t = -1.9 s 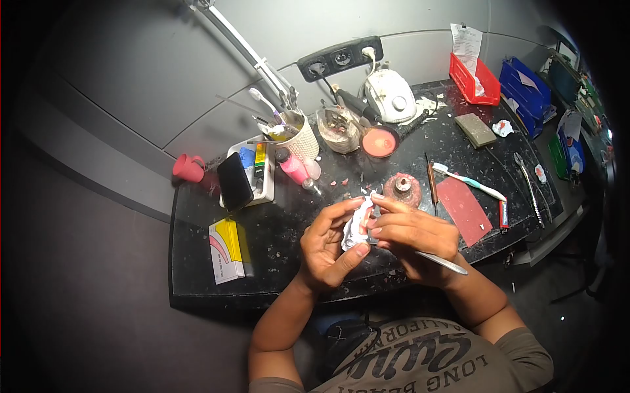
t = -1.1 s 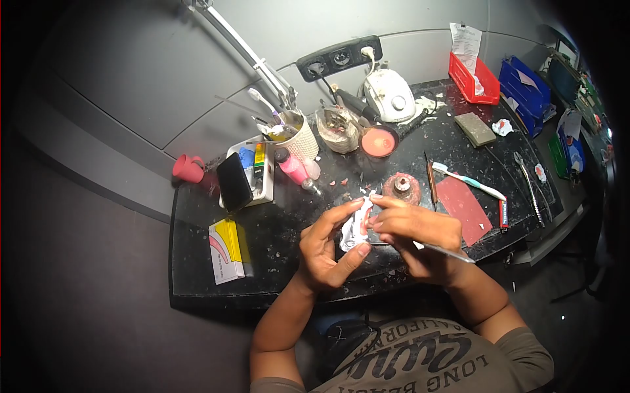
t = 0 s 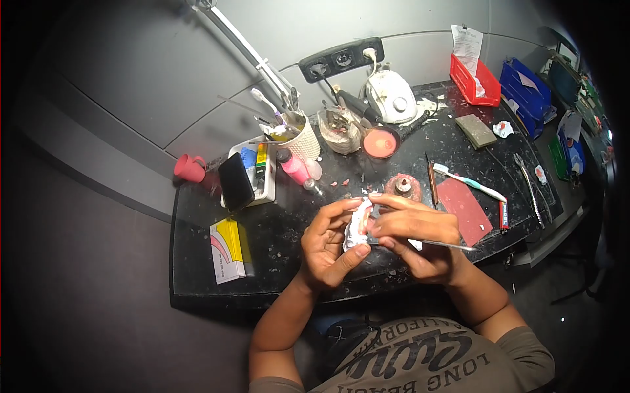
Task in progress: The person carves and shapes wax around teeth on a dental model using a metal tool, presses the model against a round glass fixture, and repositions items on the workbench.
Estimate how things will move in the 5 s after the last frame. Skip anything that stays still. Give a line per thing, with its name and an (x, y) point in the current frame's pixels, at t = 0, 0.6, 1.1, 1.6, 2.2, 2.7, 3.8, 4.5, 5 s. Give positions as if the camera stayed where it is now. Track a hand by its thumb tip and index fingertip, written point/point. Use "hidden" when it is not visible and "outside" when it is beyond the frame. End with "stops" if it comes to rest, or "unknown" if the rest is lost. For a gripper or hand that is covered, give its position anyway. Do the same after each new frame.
white dental model with pink wax: (358, 224) (343, 211) (348, 212) (346, 222) (348, 220) (349, 220) (346, 220) (340, 230) (340, 230)
metal wax carving knife: (421, 242) (448, 205) (405, 260) (406, 247) (404, 251) (404, 251) (409, 242) (403, 246) (403, 245)
left hand: (365, 246)/(353, 195) (361, 231)/(337, 179) (359, 235)/(339, 179) (326, 221)/(354, 190) (330, 222)/(352, 187) (334, 224)/(350, 186) (326, 219)/(346, 187) (324, 215)/(355, 202) (326, 215)/(355, 204)
right hand: (380, 238)/(377, 227) (426, 215)/(412, 218) (377, 240)/(373, 225) (376, 234)/(372, 219) (373, 237)/(365, 224) (374, 239)/(365, 226) (377, 235)/(369, 225) (370, 239)/(360, 229) (369, 241)/(360, 229)

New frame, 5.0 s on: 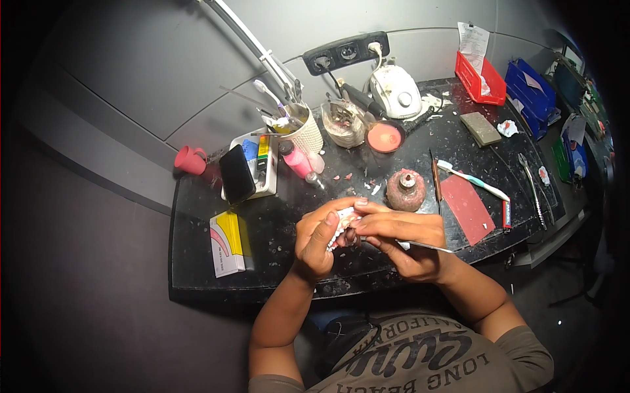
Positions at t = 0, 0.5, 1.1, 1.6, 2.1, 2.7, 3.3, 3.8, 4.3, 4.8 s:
white dental model with pink wax: (343, 225) (343, 225) (333, 220) (341, 205) (344, 214) (343, 214) (351, 215) (355, 221) (350, 229) (355, 223)
metal wax carving knife: (407, 242) (408, 242) (428, 225) (435, 219) (413, 255) (410, 259) (418, 253) (422, 234) (417, 234) (450, 211)
left hand: (329, 209)/(358, 198) (329, 210)/(358, 199) (306, 204)/(352, 192) (353, 221)/(316, 166) (365, 236)/(325, 184) (365, 239)/(323, 186) (362, 240)/(335, 181) (346, 224)/(345, 179) (337, 218)/(352, 182) (346, 226)/(348, 177)
right hand: (373, 236)/(364, 225) (373, 237)/(365, 225) (388, 232)/(383, 221) (396, 215)/(398, 204) (376, 235)/(372, 222) (375, 236)/(372, 225) (383, 236)/(379, 225) (387, 231)/(383, 221) (380, 231)/(376, 223) (407, 221)/(405, 213)

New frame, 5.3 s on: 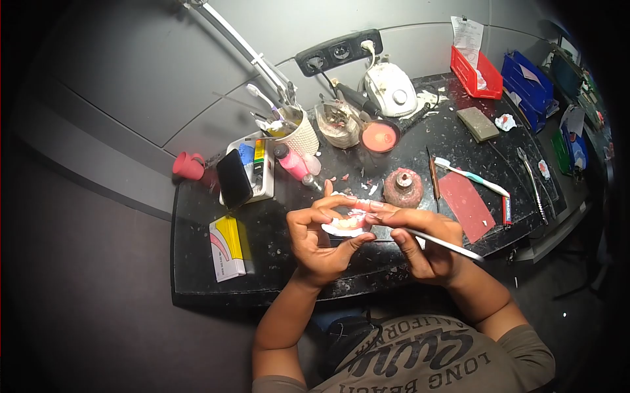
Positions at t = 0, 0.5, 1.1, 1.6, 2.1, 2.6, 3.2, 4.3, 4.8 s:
metal wax carving knife: (425, 236) (413, 260) (410, 267) (407, 269) (415, 262) (418, 259) (412, 255) (434, 237) (409, 265)
right hand: (390, 228)/(391, 209) (377, 241)/(372, 228) (376, 243)/(372, 228) (377, 243)/(372, 225) (384, 242)/(377, 223) (385, 242)/(381, 224) (380, 235)/(374, 221) (397, 219)/(397, 206) (374, 245)/(373, 228)

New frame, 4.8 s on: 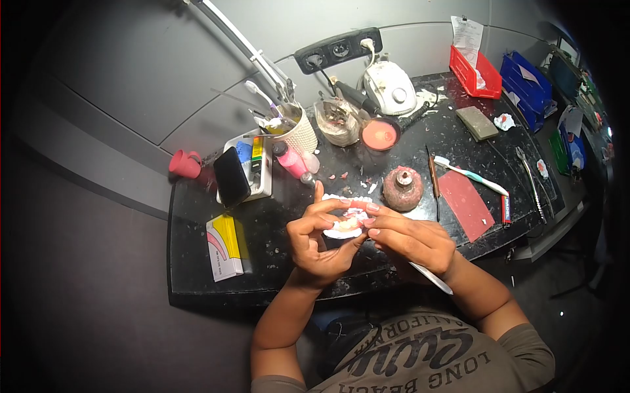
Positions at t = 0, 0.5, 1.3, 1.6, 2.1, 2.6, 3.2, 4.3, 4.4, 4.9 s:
white dental model with pink wax: (346, 220) (347, 222) (347, 219) (348, 218) (356, 224) (352, 223) (346, 233) (309, 206) (307, 202) (315, 190)
metal wax carving knife: (411, 263) (409, 267) (414, 262) (412, 258) (436, 225) (424, 244) (430, 240) (403, 225) (402, 218) hidden
left hand: (367, 229)/(328, 219) (365, 226)/(332, 222) (366, 230)/(328, 204) (367, 227)/(329, 202) (368, 235)/(338, 198) (368, 238)/(340, 197) (327, 219)/(367, 183) (269, 184)/(321, 182) (274, 183)/(320, 178) (270, 187)/(309, 162)
right hand: (376, 243)/(375, 226) (375, 242)/(372, 225) (383, 237)/(378, 221) (383, 234)/(379, 218) (406, 215)/(400, 211) (388, 222)/(387, 206) (387, 228)/(382, 216) (404, 242)/(419, 240) (411, 226)/(431, 216) (400, 209)/(415, 168)

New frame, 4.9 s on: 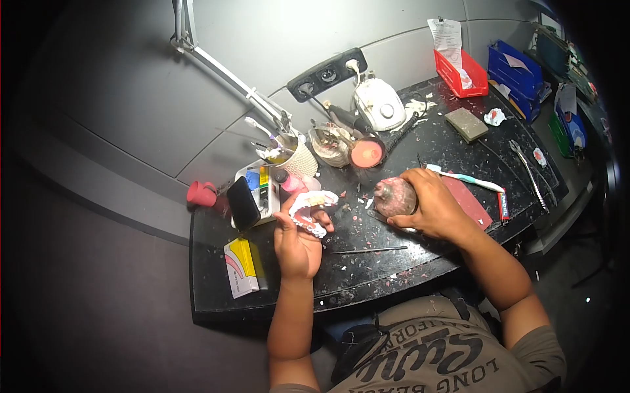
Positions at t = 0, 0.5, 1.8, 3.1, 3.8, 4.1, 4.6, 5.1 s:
white dental model with pink wax: (310, 210) (322, 210) (310, 214) (328, 210) (326, 209) (330, 208) stops
round glass spirit lamp: (396, 197) (373, 218) (388, 198) (374, 222) (387, 202) (378, 215) stops
left hand: (270, 211)/(304, 186) (317, 230)/(308, 199) (268, 218)/(300, 194) (337, 233)/(314, 210) (321, 229)/(309, 207) (321, 228)/(309, 207) unknown
right hand: (394, 220)/(405, 179) (373, 246)/(376, 194) (387, 224)/(391, 175) (375, 248)/(377, 200) (382, 230)/(386, 183) (375, 242)/(379, 195) stops

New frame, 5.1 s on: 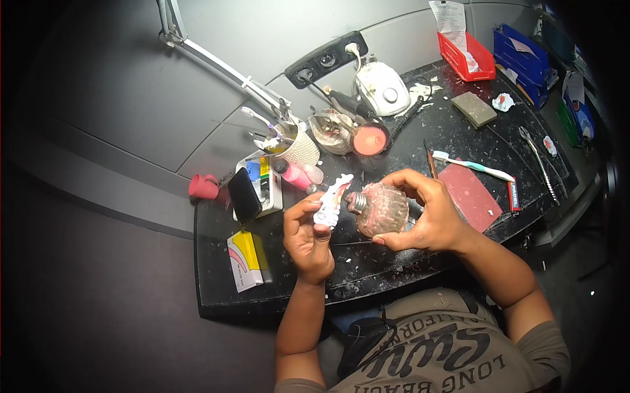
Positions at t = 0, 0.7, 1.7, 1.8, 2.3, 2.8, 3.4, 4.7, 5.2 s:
round glass spirit lamp: (381, 209) (392, 194) (384, 205) (384, 205) (394, 192) (385, 204) (389, 199) (388, 206) (387, 209)
left hand: (325, 225)/(313, 200) (313, 221)/(307, 195) (333, 225)/(316, 199) (333, 224)/(316, 199) (315, 219)/(308, 195) (338, 222)/(320, 201) (331, 221)/(314, 199) stops
right hand: (379, 238)/(382, 187) (386, 222)/(392, 173) (381, 231)/(388, 183) (381, 230)/(388, 183) (389, 219)/(394, 172) (383, 231)/(387, 183) (384, 225)/(390, 178) (386, 233)/(389, 183) (386, 236)/(388, 188)

